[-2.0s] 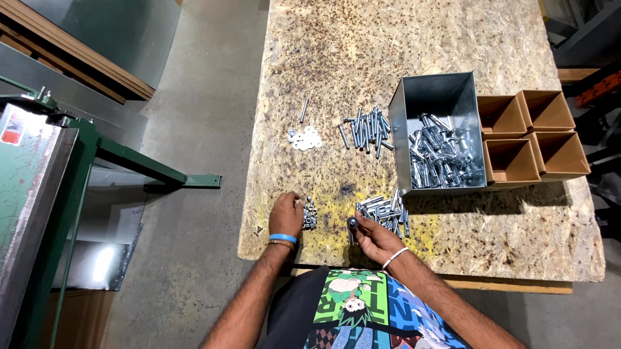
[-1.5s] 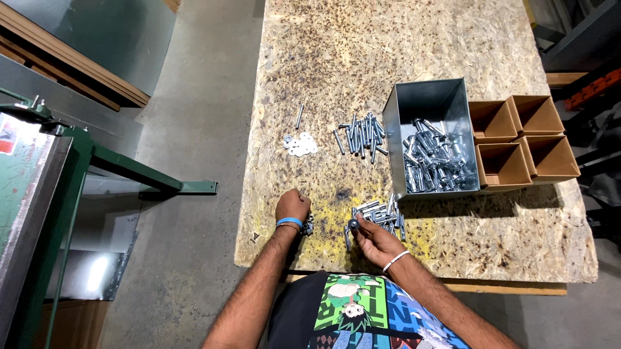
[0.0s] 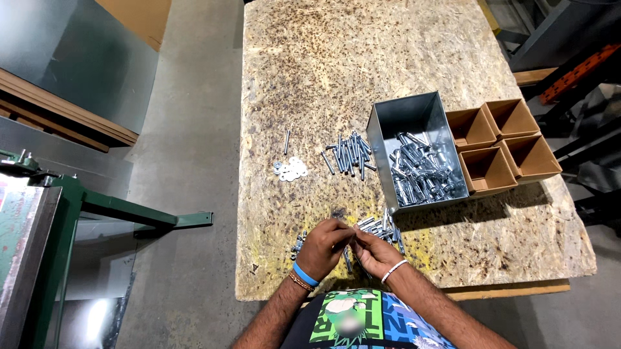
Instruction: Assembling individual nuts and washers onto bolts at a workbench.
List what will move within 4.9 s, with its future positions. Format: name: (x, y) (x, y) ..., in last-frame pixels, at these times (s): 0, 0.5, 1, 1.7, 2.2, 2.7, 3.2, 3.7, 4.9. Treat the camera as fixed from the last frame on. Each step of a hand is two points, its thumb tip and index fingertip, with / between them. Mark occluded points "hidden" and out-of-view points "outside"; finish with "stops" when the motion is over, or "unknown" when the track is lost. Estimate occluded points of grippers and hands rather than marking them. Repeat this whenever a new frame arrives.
steel bolt with sleeve: (353, 236) (353, 236) (355, 232) (353, 230) (356, 227) (357, 227) (376, 222) (420, 169) hidden
left hand: (350, 236)/(355, 233) (349, 237)/(348, 235) (352, 236)/(346, 235) (360, 235)/(346, 219) (344, 234)/(359, 230) (354, 229)/(346, 235) (357, 229)/(363, 222) (361, 234)/(352, 227) (327, 161)/(312, 149)
right hand: (357, 228)/(354, 228) (357, 226)/(355, 229) (356, 224)/(355, 225) (359, 218)/(358, 220) (358, 217)/(357, 220) (361, 217)/(365, 222) (375, 205)/(384, 210) (412, 178)/(415, 165) (369, 219)/(370, 215)

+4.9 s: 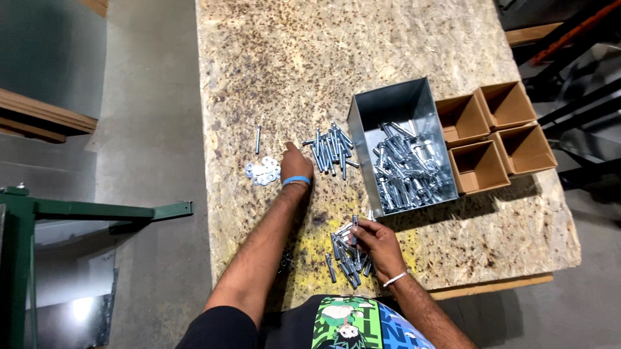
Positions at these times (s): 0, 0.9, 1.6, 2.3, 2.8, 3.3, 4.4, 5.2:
long steel bolt: hidden (312, 232) (337, 250) (338, 247) (332, 258) (334, 263) (339, 256) (342, 248)
steel sleeve: (354, 231) (327, 248) (342, 249) (343, 246) (338, 256) (339, 259) (343, 253) hidden
left hand: (305, 158)/(287, 145) (316, 227)/(308, 209) (279, 177)/(267, 172) (333, 245)/(333, 238) (286, 243)/(288, 239) (294, 249)/(288, 242) (313, 245)/(307, 238) (335, 258)/(337, 264)
right hand: (353, 229)/(353, 222) (327, 261)/(326, 240) (341, 240)/(338, 229) (343, 233)/(343, 233) (336, 243)/(334, 239) (339, 246)/(336, 243) (346, 242)/(343, 240) (344, 235)/(342, 232)

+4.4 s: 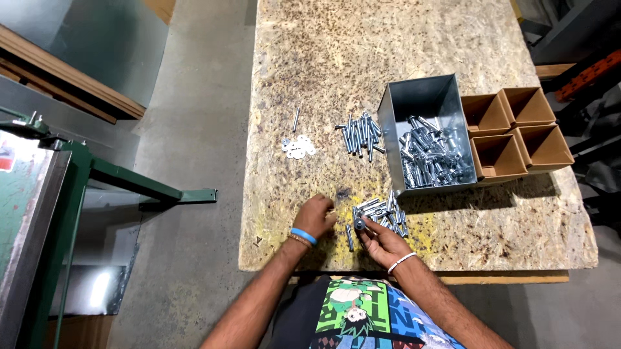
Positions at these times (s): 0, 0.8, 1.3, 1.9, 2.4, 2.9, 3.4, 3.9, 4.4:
long steel bolt: (360, 225) (363, 219) (361, 218) (365, 216) (376, 208) (463, 151) hidden hidden hidden
steel sleeve: (362, 230) hidden hidden hidden (378, 211) (466, 151) hidden hidden hidden
small hex nut: hidden (360, 214) (358, 212) (362, 210) (372, 206) hidden hidden hidden hidden
steel sleeve: hidden hidden hidden hidden hidden hidden hidden (375, 195) (389, 198)
left hand: (336, 216)/(330, 210) (359, 216)/(360, 221) (354, 218)/(364, 206) (357, 212)/(358, 210) (370, 213)/(367, 212) (358, 210)/(355, 207) (350, 218)/(354, 212) (349, 161)/(351, 159) (341, 138)/(334, 131)
right hand: (366, 219)/(363, 219) (365, 213)/(363, 211) (365, 211)/(364, 210) (369, 209)/(371, 211) (377, 205)/(385, 208) (455, 155)/(463, 137) (398, 200)/(401, 188) (377, 198)/(372, 195) (388, 196)/(386, 189)

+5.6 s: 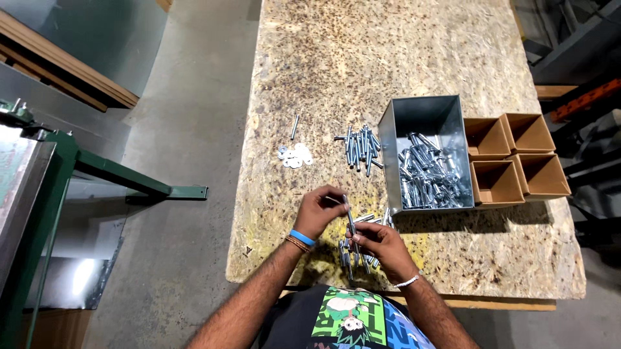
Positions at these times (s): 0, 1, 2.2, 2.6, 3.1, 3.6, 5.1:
steel sleeve: (353, 231) (367, 233) (354, 244) (355, 241) hidden hidden (362, 222)
long steel bolt: (347, 208) (366, 230) (352, 239) (353, 236) (352, 232) (352, 230) (356, 222)
flat steel washer: hidden hidden (351, 236) (352, 233) (351, 229) hidden (349, 223)
left hand: (351, 207)/(347, 194) (299, 167)/(296, 167) (304, 222)/(299, 219) (342, 235)/(343, 227) (350, 235)/(345, 231) (348, 234)/(349, 232) (348, 229)/(340, 225)
right hand: (354, 238)/(353, 224) (371, 229)/(366, 223) (355, 237)/(352, 234) (357, 234)/(354, 232) (353, 228)/(350, 226) (354, 225)/(352, 222) (367, 218)/(371, 213)

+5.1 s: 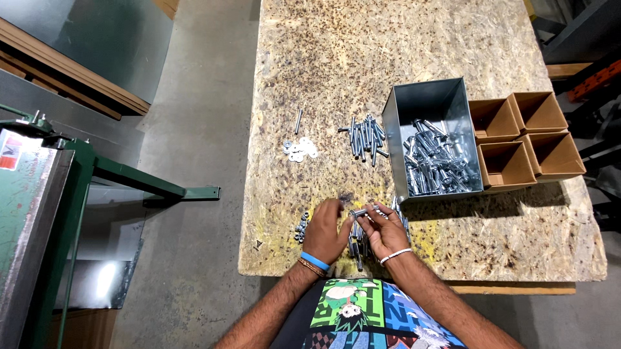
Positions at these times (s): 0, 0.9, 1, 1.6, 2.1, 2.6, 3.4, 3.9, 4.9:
steel sleeve: (367, 211) (463, 147) hidden hidden hidden hidden hidden hidden hidden
long steel bolt: (361, 212) (460, 147) hidden hidden hidden hidden hidden hidden hidden
steel sleeve: hidden hidden hidden (380, 216) (379, 195) (378, 199) (351, 219) (376, 215) (369, 217)
long steel bolt: hidden hidden hidden hidden hidden (347, 128) (351, 206) (376, 212) (368, 211)
left hand: (351, 218)/(343, 214) (354, 227)/(351, 222) (358, 221)/(356, 216) (372, 212)/(372, 209) (358, 132)/(348, 125) (352, 136)/(350, 120) (349, 193)/(344, 202) (307, 120)/(294, 113) (353, 189)/(355, 184)
right hand: (371, 208)/(375, 203) (456, 152)/(463, 134) (451, 155)/(459, 140) (379, 224)/(381, 199) (374, 197)/(372, 191) (376, 201)/(379, 188) (353, 210)/(356, 189) (380, 210)/(377, 199) (372, 209)/(370, 206)

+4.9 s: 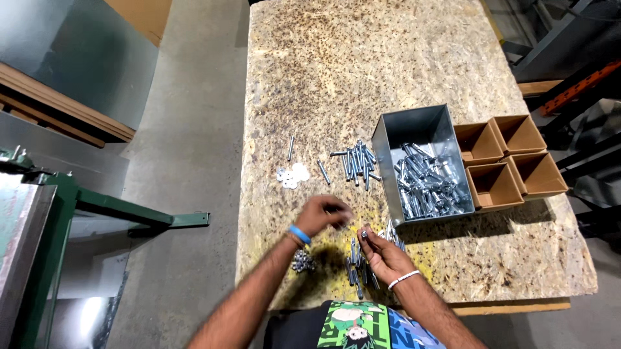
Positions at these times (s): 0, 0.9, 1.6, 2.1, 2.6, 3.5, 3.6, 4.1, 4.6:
steel sleeve: (366, 241) (352, 257) hidden hidden hidden hidden hidden hidden (390, 214)
long steel bolt: (365, 236) (350, 252) (356, 246) (356, 245) (355, 246) (356, 239) (357, 239) (356, 238) (386, 218)
flat steel washer: (348, 217) (349, 249) (355, 243) (354, 244) (353, 244) (354, 237) (354, 237) (353, 237) (378, 224)
small hex nut: hidden hidden (354, 249) (354, 246) (352, 247) (353, 237) (352, 237) (351, 237) (376, 226)
left hand: (350, 215)/(351, 211) (312, 244)/(300, 240) (356, 252)/(353, 246) (354, 250)/(353, 251) (354, 253)/(348, 250) (356, 245)/(348, 233) (358, 245)/(346, 241) (363, 245)/(346, 234) (348, 245)/(352, 227)
right hand: (369, 233)/(366, 230) (355, 249)/(352, 246) (358, 241)/(356, 239) (359, 238)/(358, 235) (359, 239)/(358, 237) (363, 233)/(364, 232) (362, 234)/(362, 232) (362, 234)/(364, 230) (394, 215)/(396, 211)

